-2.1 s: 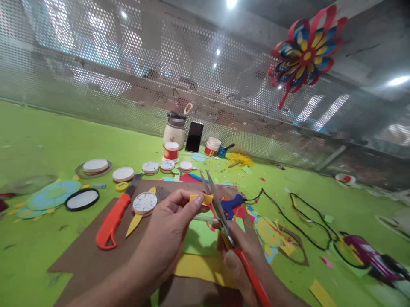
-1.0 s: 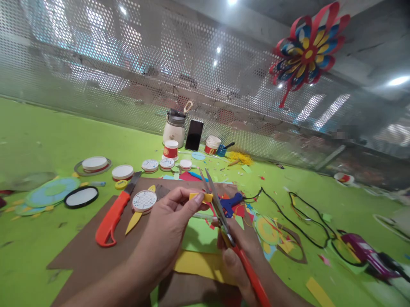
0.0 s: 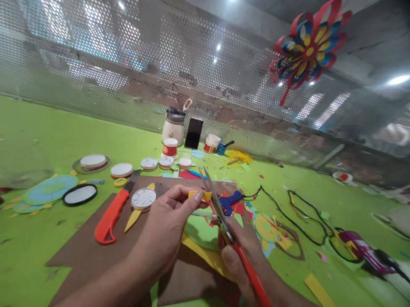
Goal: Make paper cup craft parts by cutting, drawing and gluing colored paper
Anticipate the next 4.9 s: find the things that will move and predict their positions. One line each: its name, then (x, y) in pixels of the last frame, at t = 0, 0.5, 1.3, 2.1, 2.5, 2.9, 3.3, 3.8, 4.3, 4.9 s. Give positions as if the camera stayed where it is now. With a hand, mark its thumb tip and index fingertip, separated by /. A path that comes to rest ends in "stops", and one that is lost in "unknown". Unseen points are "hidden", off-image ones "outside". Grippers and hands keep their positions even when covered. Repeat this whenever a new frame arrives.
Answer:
scissors with red and yellow handles: (227, 232) (227, 233) (227, 234) (239, 209) (239, 212) (240, 211) (238, 219) (235, 228) (230, 234) (229, 236)
small yellow paper piece: (201, 195) (200, 195) (199, 195) (218, 230) (218, 221) (219, 221) (219, 220) (190, 186) (186, 183) (186, 182)
left hand: (205, 192)/(202, 199) (204, 193)/(202, 199) (201, 193)/(199, 199) (226, 224)/(221, 234) (224, 227)/(222, 234) (222, 219)/(220, 227) (222, 216)/(218, 226) (193, 187)/(190, 191) (190, 182)/(187, 188) (189, 182)/(185, 188)
right hand: (221, 247)/(213, 230) (222, 246)/(212, 227) (225, 249)/(213, 230) (223, 229)/(222, 210) (222, 231)/(222, 211) (223, 226)/(223, 209) unknown

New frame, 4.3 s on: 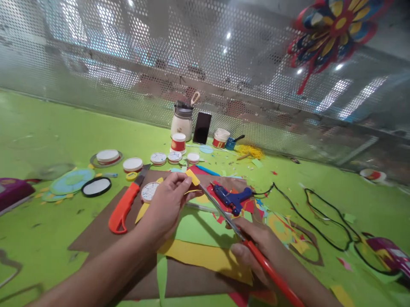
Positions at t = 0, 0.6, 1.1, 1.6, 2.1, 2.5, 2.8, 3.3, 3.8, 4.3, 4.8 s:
small yellow paper piece: (193, 177) (192, 176) (193, 177) (194, 178) (195, 179) (195, 179) (195, 179) (195, 179) (196, 180) (195, 180) (200, 185)
left hand: (197, 177)/(193, 183) (196, 177)/(192, 183) (196, 176)/(192, 182) (196, 178)/(194, 184) (197, 179)/(195, 185) (198, 180)/(196, 185) (198, 180)/(196, 185) (200, 179)/(195, 185) (200, 180)/(196, 185) (200, 181)/(195, 185) (203, 183)/(201, 190)
right hand: (230, 248)/(225, 235) (229, 253)/(227, 243) (231, 246)/(227, 237) (229, 246)/(223, 231) (228, 245)/(220, 223) (229, 246)/(222, 228) (229, 245)/(223, 232) (229, 246)/(222, 234) (229, 248)/(222, 235) (228, 248)/(223, 239) (228, 247)/(222, 235)

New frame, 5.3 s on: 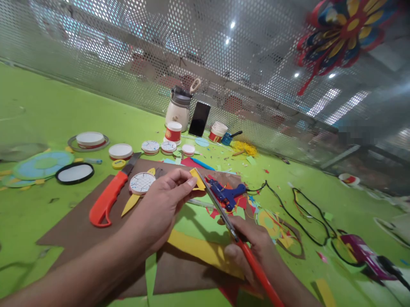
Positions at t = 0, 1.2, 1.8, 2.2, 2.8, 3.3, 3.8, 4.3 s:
scissors with red and yellow handles: (232, 230) (248, 201) (243, 207) (240, 205) (229, 229) stops
small yellow paper piece: (198, 180) (210, 194) (223, 212) (221, 214) (183, 165) stops
left hand: (201, 178)/(196, 185) (213, 193)/(208, 197) (228, 213)/(223, 221) (227, 210)/(221, 219) (186, 164)/(182, 170) stops
right hand: (225, 248)/(216, 230) (236, 219)/(230, 204) (225, 226)/(226, 195) (224, 221)/(225, 192) (224, 246)/(215, 225) (220, 245)/(213, 225) stops

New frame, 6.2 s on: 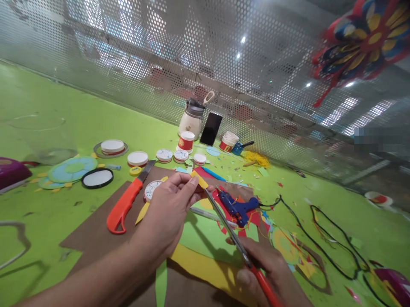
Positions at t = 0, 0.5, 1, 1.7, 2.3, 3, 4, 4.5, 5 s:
left hand: (204, 176)/(199, 183) (205, 177)/(199, 184) (204, 178)/(198, 184) (200, 175)/(195, 182) (201, 176)/(197, 183) (208, 181)/(201, 188) stops
right hand: (238, 273)/(228, 253) (236, 276)/(227, 251) (234, 271)/(227, 252) (238, 277)/(226, 244) (247, 279)/(229, 245) (253, 286)/(230, 251) (252, 280)/(229, 251) stops

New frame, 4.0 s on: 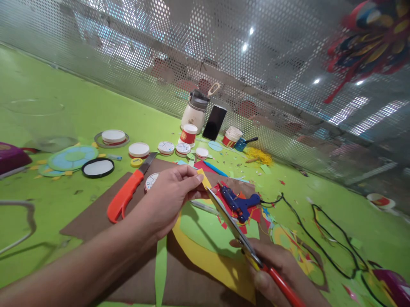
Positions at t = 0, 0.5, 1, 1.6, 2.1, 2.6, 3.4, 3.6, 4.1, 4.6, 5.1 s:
left hand: (211, 176)/(203, 182) (212, 176)/(203, 182) (212, 177)/(203, 182) (211, 178)/(203, 183) (211, 178)/(202, 184) (203, 171)/(198, 177) (207, 170)/(204, 177) stops
right hand: (253, 276)/(229, 246) (254, 280)/(230, 246) (254, 278)/(231, 247) (254, 283)/(229, 249) (250, 280)/(229, 251) (250, 277)/(228, 247) (248, 279)/(229, 236) (241, 276)/(231, 240) (242, 275)/(229, 241) (242, 273)/(229, 239) (242, 270)/(231, 241)

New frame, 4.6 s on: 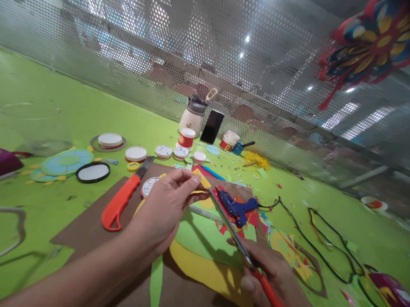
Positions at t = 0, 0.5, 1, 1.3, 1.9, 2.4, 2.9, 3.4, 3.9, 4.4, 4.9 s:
right hand: (240, 281)/(227, 245) (240, 278)/(229, 247) (239, 278)/(229, 248) (239, 278)/(228, 245) (240, 276)/(228, 248) (238, 279)/(231, 264) (240, 284)/(228, 250) (248, 285)/(231, 253) (249, 284)/(229, 247) (250, 284)/(229, 249) (260, 290)/(229, 257)

